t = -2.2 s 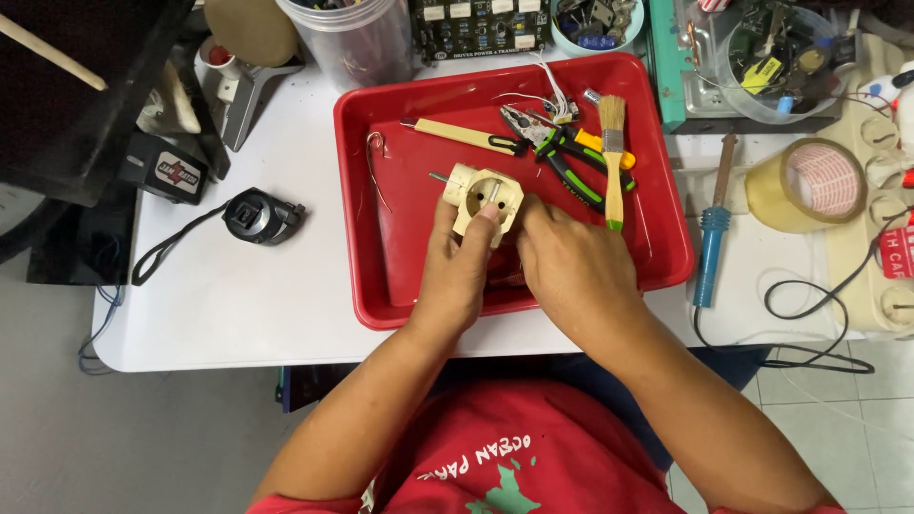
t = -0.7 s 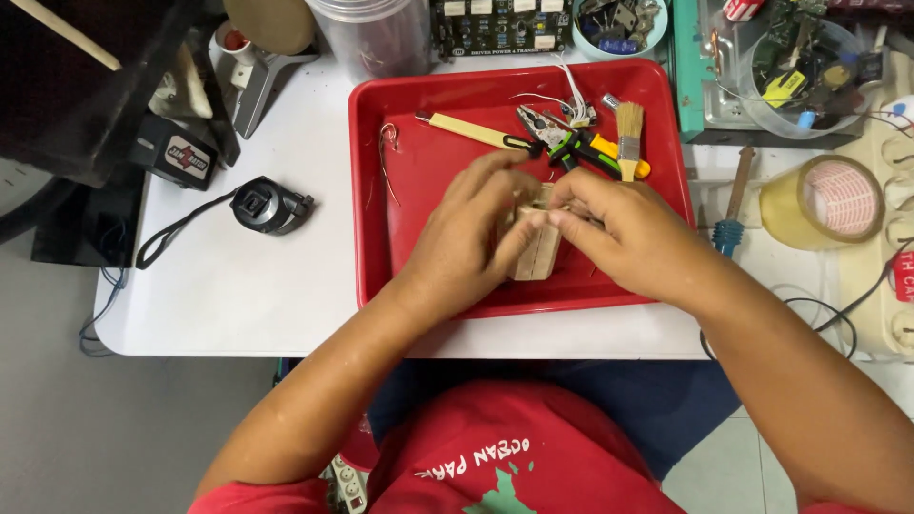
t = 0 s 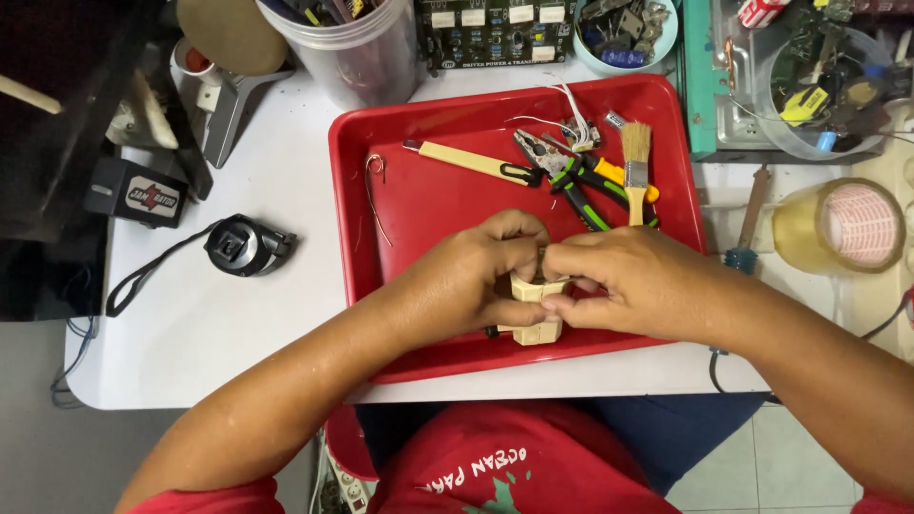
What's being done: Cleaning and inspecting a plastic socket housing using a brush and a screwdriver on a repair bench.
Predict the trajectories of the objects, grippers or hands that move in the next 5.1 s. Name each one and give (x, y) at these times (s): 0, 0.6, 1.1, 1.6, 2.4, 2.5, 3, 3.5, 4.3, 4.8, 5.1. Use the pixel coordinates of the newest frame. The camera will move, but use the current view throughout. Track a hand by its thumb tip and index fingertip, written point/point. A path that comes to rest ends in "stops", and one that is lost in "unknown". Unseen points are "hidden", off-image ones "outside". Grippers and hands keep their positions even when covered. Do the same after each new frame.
cream plastic multi-socket plug adapter: (537, 303) (537, 295) (528, 240) (520, 226) (508, 201) (502, 200) (499, 214) (490, 223) (484, 233) stops
flat screwdriver with red and black handle: hidden hidden hidden hidden (581, 289) (591, 285) (574, 233) (536, 244) (529, 252) stops
left hand: (547, 317)/(521, 284) (547, 313)/(526, 279) (542, 247)/(519, 206) (517, 203)/(515, 197) (487, 180)/(497, 192) (479, 182)/(482, 187) (515, 236)/(464, 173) (505, 246)/(463, 191) (509, 255)/(460, 198) (497, 245)/(458, 198) (499, 250)/(464, 204)
right hand: (560, 309)/(556, 293) (569, 291)/(552, 289) (556, 221)/(542, 198) (510, 235)/(505, 192) (542, 192)/(513, 186) (571, 194)/(537, 180) (585, 261)/(567, 219) (552, 289)/(547, 239) (551, 287)/(554, 281) (549, 291)/(542, 266) (549, 284)/(553, 282)

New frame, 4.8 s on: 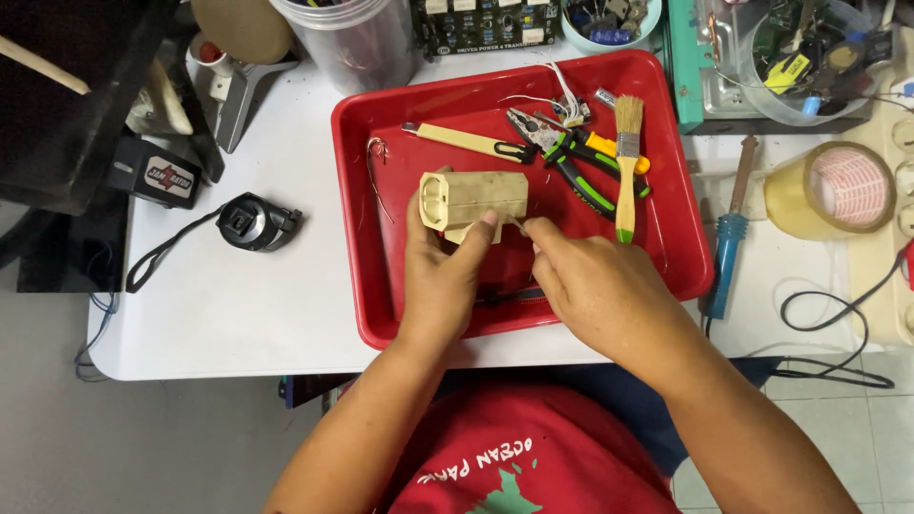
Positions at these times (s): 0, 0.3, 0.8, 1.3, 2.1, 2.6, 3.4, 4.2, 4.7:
cream plastic multi-socket plug adapter: (473, 201) (478, 206) (481, 209) (473, 203) (469, 197) (469, 200) (472, 212) (453, 202) (491, 223)
flat screwdriver with red and black handle: (521, 226) (526, 225) (533, 223) (518, 219) (506, 204) (508, 206) (556, 281) (584, 348) (590, 275)
left hand: (489, 215)/(451, 173) (492, 220)/(458, 180) (506, 231)/(461, 177) (512, 224)/(450, 175) (488, 210)/(437, 184) (498, 215)/(441, 181) (506, 232)/(451, 177) (478, 227)/(437, 157) (505, 248)/(487, 181)
right hand: (542, 261)/(535, 238) (542, 254)/(546, 252) (552, 245)/(554, 246) (524, 237)/(522, 237) (512, 237)/(521, 223) (514, 232)/(521, 226) (545, 259)/(523, 276) (562, 314)/(535, 317) (572, 281)/(554, 267)

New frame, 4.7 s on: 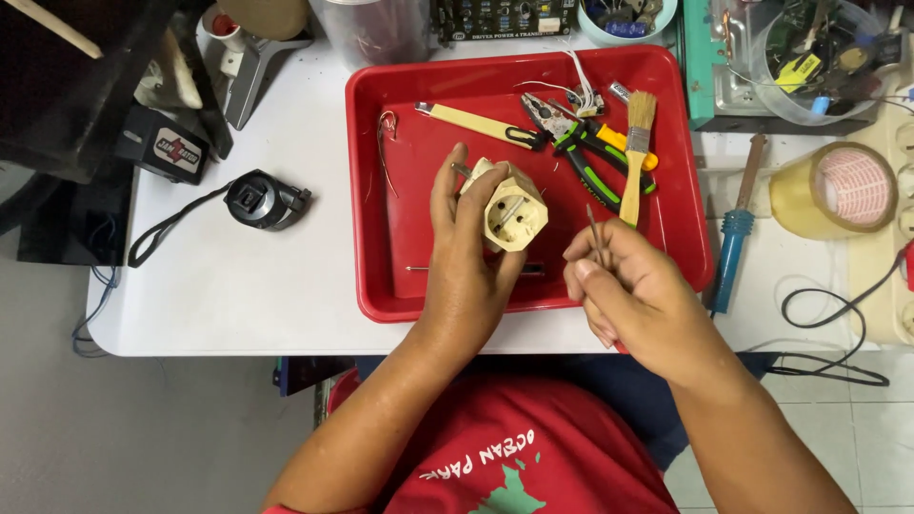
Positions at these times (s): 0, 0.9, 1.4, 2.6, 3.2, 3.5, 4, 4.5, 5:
cream plastic multi-socket plug adapter: (507, 208) (523, 217) (522, 217) (528, 220) (534, 219) (550, 227) (547, 219) (538, 216) (532, 218)
flat screwdriver with red and black handle: (603, 264) (596, 272) (595, 262) (599, 254) (600, 263) (605, 273) (608, 273) (607, 236) (598, 226)
left hand: (518, 235)/(506, 165) (542, 242)/(521, 181) (542, 245)/(520, 175) (545, 247)/(518, 187) (539, 249)/(526, 191) (549, 254)/(538, 231) (536, 254)/(479, 161) (517, 227)/(524, 185) (517, 217)/(525, 185)
right hand: (584, 270)/(566, 256) (558, 261)/(562, 243) (559, 253)/(561, 239) (567, 242)/(567, 235) (602, 227)/(574, 215) (599, 231)/(572, 206) (593, 232)/(574, 195) (585, 238)/(563, 185) (577, 238)/(552, 182)

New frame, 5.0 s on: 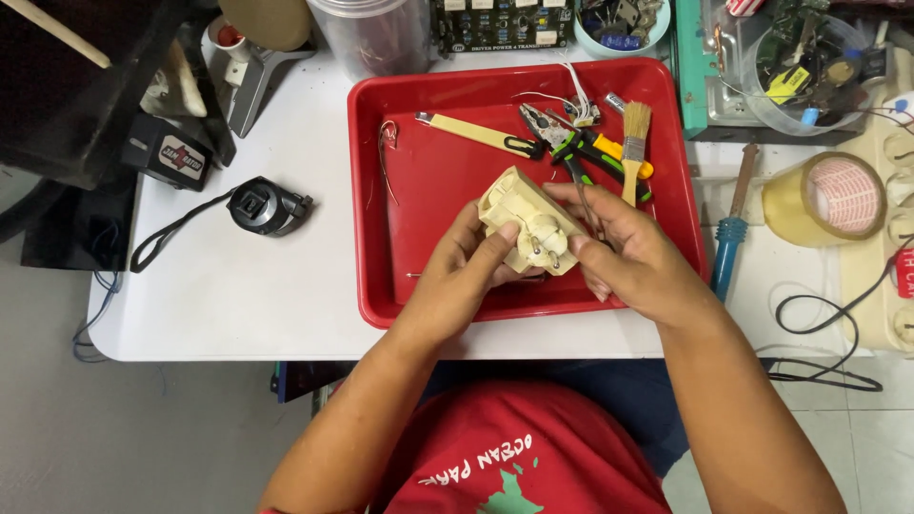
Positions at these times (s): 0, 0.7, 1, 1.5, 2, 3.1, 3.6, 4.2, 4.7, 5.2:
cream plastic multi-socket plug adapter: (531, 223) (502, 215) (501, 213) (499, 213) (501, 216) (488, 210) (483, 210) (480, 210) (486, 213) (479, 222)
flat screwdriver with red and black handle: (596, 231) (636, 250) (616, 265) (556, 252) (558, 252) (530, 241) (523, 242) (552, 251) (643, 273) (596, 288)
left hand: (516, 222)/(524, 191) (508, 232)/(479, 186) (510, 234)/(473, 166) (518, 241)/(485, 180) (520, 244)/(489, 182) (506, 233)/(467, 177) (500, 233)/(461, 176) (497, 233)/(459, 175) (471, 229)/(463, 191) (449, 221)/(484, 215)
right hand: (575, 243)/(550, 188) (642, 221)/(602, 196) (615, 283)/(605, 229) (590, 299)/(563, 244) (595, 296)/(561, 241) (547, 286)/(538, 238) (537, 287)/(533, 241) (582, 294)/(556, 244) (625, 285)/(620, 241) (585, 300)/(563, 251)

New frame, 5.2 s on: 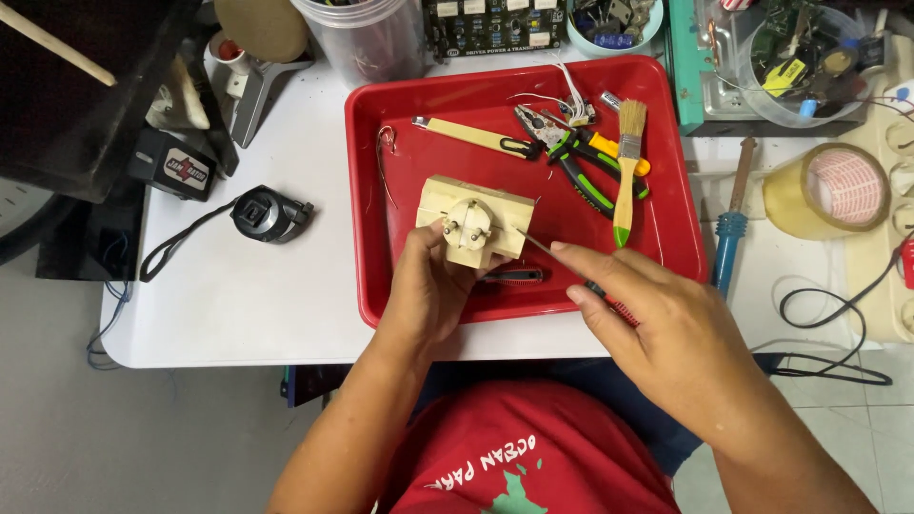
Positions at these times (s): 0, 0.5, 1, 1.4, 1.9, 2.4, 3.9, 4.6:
cream plastic multi-socket plug adapter: (474, 223) (475, 223) (473, 223) (469, 222) (465, 220) (455, 215) (464, 229) (456, 224)
flat screwdriver with red and black handle: (588, 284) (539, 259) (535, 254) (531, 245) (528, 242) (517, 245) stops
left hand: (444, 223)/(479, 215) (448, 232)/(477, 196) (447, 223)/(461, 188) (458, 225)/(457, 186) (460, 224)/(452, 186) (404, 205)/(438, 179) (451, 230)/(440, 200) (434, 224)/(427, 191)
right hand: (578, 296)/(555, 249) (571, 307)/(548, 254) (577, 303)/(549, 257) (594, 301)/(548, 244) (554, 281)/(537, 236) (543, 289)/(527, 241) (580, 286)/(545, 246) (550, 294)/(531, 239)

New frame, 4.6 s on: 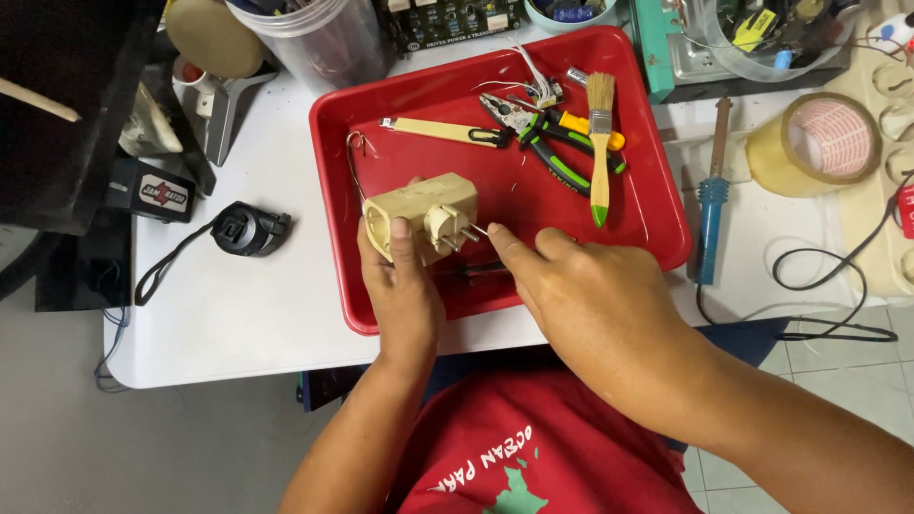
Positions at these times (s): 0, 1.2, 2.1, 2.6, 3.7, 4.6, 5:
cream plastic multi-socket plug adapter: (421, 220) (411, 222) (456, 230) (458, 230) (423, 221) (436, 216) (441, 209)
flat screwdriver with red and black handle: (486, 233) (464, 257) (514, 231) (500, 229) (471, 240) (569, 255) (530, 253)
left hand: (395, 223)/(392, 189) (348, 232)/(395, 186) (419, 201)/(446, 215) (411, 191)/(466, 217) (368, 201)/(414, 183) (399, 202)/(421, 191) (425, 211)/(420, 188)
right hand: (524, 280)/(498, 227) (507, 313)/(475, 256) (546, 230)/(547, 245) (527, 212)/(542, 252) (533, 290)/(485, 233) (568, 275)/(553, 238) (546, 287)/(527, 243)

